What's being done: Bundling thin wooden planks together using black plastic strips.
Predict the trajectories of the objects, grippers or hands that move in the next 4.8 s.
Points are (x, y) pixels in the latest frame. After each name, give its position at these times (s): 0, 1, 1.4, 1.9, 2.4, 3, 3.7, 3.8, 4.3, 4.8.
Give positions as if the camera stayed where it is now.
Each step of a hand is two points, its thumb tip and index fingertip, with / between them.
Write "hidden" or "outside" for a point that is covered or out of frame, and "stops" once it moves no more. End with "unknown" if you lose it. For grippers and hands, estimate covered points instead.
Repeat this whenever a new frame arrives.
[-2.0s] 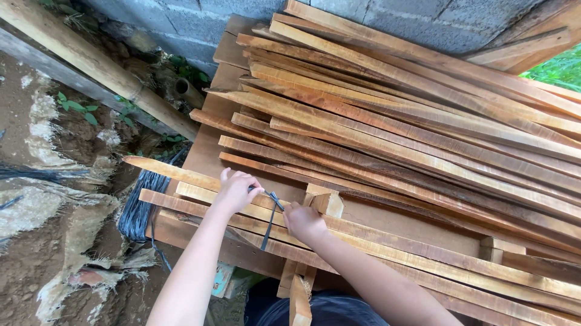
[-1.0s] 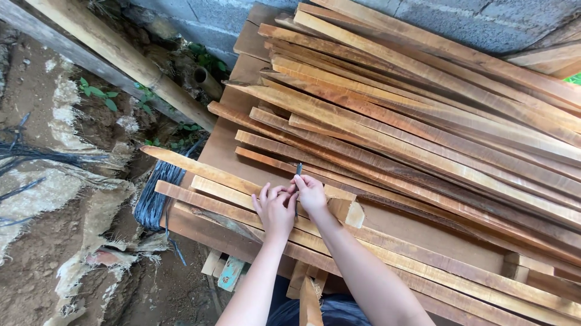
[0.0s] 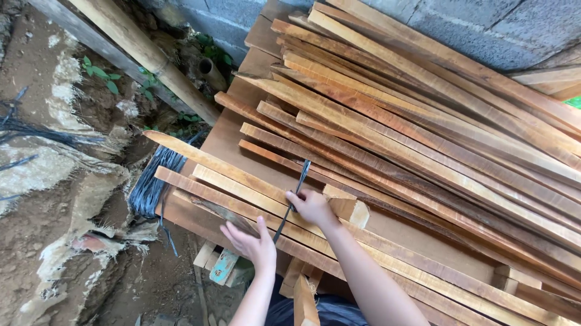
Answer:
black plastic strip: (292, 205) (294, 191) stops
black plastic strip: hidden hidden hidden hidden (185, 201) (186, 205) (304, 195) (340, 203) (409, 245) (441, 279)
bundle of thin wooden planks: (395, 273) (393, 268) (395, 259) (408, 237) (408, 237) (408, 237) (408, 237) (408, 237) (372, 228) (371, 227)
left hand: (264, 218)/(229, 218) (270, 213)/(272, 216) (270, 220)/(239, 202) (198, 205)/(197, 197) (168, 194)/(146, 173) (167, 195)/(143, 173) (286, 230)/(284, 209) (308, 238)/(307, 216) (325, 239)/(321, 204) (355, 241)/(349, 209)
right hand: (288, 189)/(295, 195) (274, 197)/(297, 185) (291, 212)/(291, 195) (230, 215)/(236, 211) (186, 182)/(193, 183) (187, 195)/(196, 196) (307, 214)/(310, 214) (345, 230)/(358, 234) (435, 290)/(437, 278) (433, 297)/(437, 290)

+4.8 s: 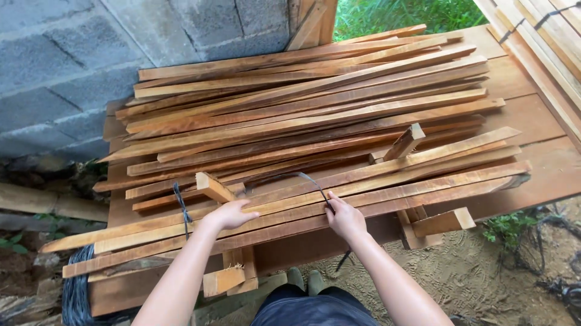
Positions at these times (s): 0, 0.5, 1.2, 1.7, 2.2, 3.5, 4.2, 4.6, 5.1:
black plastic strip: (324, 195) (379, 210) (395, 203) (396, 201) (401, 206) (399, 202) (371, 193) (369, 200) (373, 199)
bundle of thin wooden planks: (295, 206) (303, 219) (319, 222) (319, 220) (321, 226) (320, 216) (322, 212) (323, 214) (327, 208)
left hand: (258, 215)/(248, 200) (340, 223)/(325, 184) (363, 187)/(348, 180) (364, 181)/(350, 191) (364, 185)/(345, 198) (374, 228)/(357, 175) (367, 230)/(356, 179) stops
right hand: (327, 209)/(329, 204) (373, 216)/(366, 217) (385, 209)/(375, 222) (384, 208)/(375, 213) (390, 209)/(379, 213) (389, 203)/(372, 225) (372, 218)/(383, 173) (384, 210)/(376, 178) (380, 220)/(370, 175)

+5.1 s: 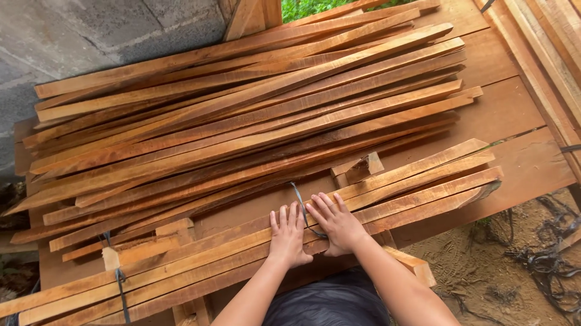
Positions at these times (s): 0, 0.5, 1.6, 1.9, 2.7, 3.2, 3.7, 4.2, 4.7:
black plastic strip: (313, 230) (318, 234) (364, 219) (363, 221) (362, 236) (352, 275) (350, 266) (314, 192) (305, 192)
bundle of thin wooden planks: (268, 240) (270, 243) (284, 243) (284, 246) (277, 237) stops
left hand: (308, 259)/(299, 207) (312, 259)/(302, 206) (333, 202)/(323, 209) (333, 203)/(319, 214) (325, 259)/(316, 202) (324, 257)/(320, 203) (324, 259)/(320, 205) (321, 199)/(309, 192) (314, 199)/(305, 204)
right hand: (321, 254)/(310, 203) (326, 244)/(320, 231) (355, 228)/(352, 227) (356, 229)/(350, 229) (346, 237)/(344, 250) (366, 290)/(365, 288) (353, 267)/(348, 268) (335, 246)/(330, 239) (329, 245)/(335, 237)

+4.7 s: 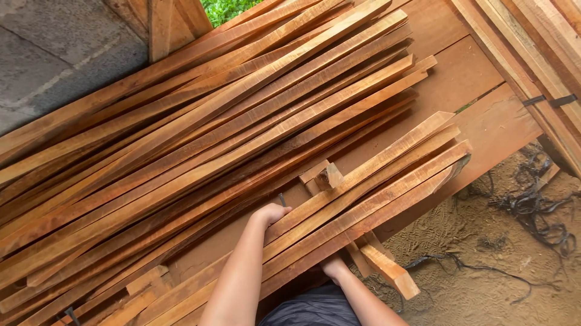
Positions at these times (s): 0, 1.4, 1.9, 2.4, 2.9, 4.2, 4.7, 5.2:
black plastic strip: (282, 200) (289, 201) (285, 206) (291, 210) (291, 208) (291, 216) (291, 222) (292, 221)
left hand: (291, 207)/(285, 213) (290, 209)/(289, 210) (290, 198)/(294, 206) (288, 211)/(290, 209) (286, 207)/(289, 207) (280, 190)/(285, 197) (279, 195)/(285, 202) (284, 194)/(286, 198)
right hand: (316, 249)/(322, 238) (291, 213)/(289, 209) (288, 218)/(282, 212) (290, 206)/(290, 205) (295, 218)/(295, 212) (292, 230)/(291, 229) (291, 233)/(290, 230) (289, 232)/(287, 228)

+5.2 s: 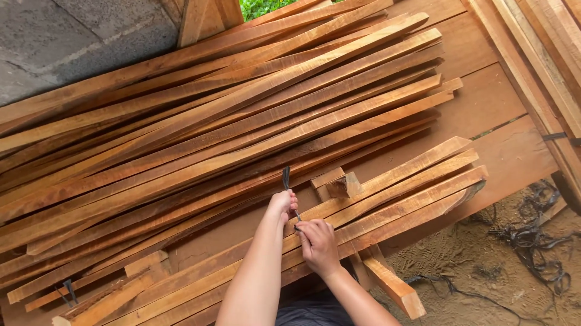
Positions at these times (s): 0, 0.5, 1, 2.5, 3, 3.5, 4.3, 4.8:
black plastic strip: (299, 220) (299, 223) (298, 219) (301, 219) (299, 219) (299, 217) (301, 203) (301, 202)
left hand: (291, 190)/(292, 195) (285, 192)/(288, 194) (289, 185)/(293, 195) (300, 279)/(288, 223) (301, 279)/(289, 223) (300, 278)/(288, 223) (284, 207)/(287, 209) (302, 206)/(303, 212)
right hand: (299, 232)/(297, 227) (301, 232)/(300, 230) (300, 232)/(299, 230) (305, 228)/(304, 223) (301, 226)/(299, 216) (302, 223)/(302, 218) (300, 207)/(302, 205) (298, 206)/(301, 203)

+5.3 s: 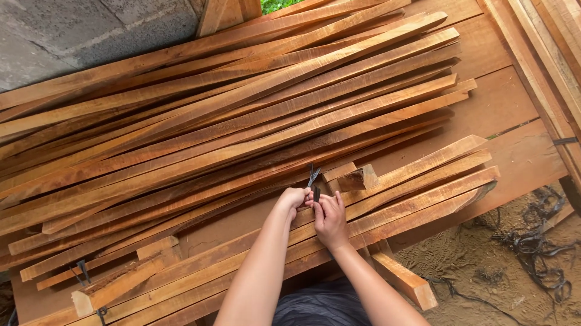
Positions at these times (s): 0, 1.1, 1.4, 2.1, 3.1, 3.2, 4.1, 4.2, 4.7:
black plastic strip: (313, 197) (310, 204) (313, 201) (309, 203) (310, 209) (310, 208) (308, 196) (311, 196) (314, 198)
left hand: (308, 188)/(313, 193) (313, 204)/(310, 211) (318, 195)/(320, 201) (307, 188)/(312, 195) (302, 188)/(305, 196) (301, 187)/(305, 195) (297, 184)/(303, 188) (308, 183)/(312, 188) (308, 199)/(312, 196)
right hand: (314, 204)/(309, 205) (315, 209)/(315, 211) (315, 207)/(315, 208) (313, 208)/(314, 209) (313, 214)/(317, 215) (313, 213)/(315, 214) (309, 198)/(314, 200) (311, 199)/(312, 195) (313, 197)/(312, 200)

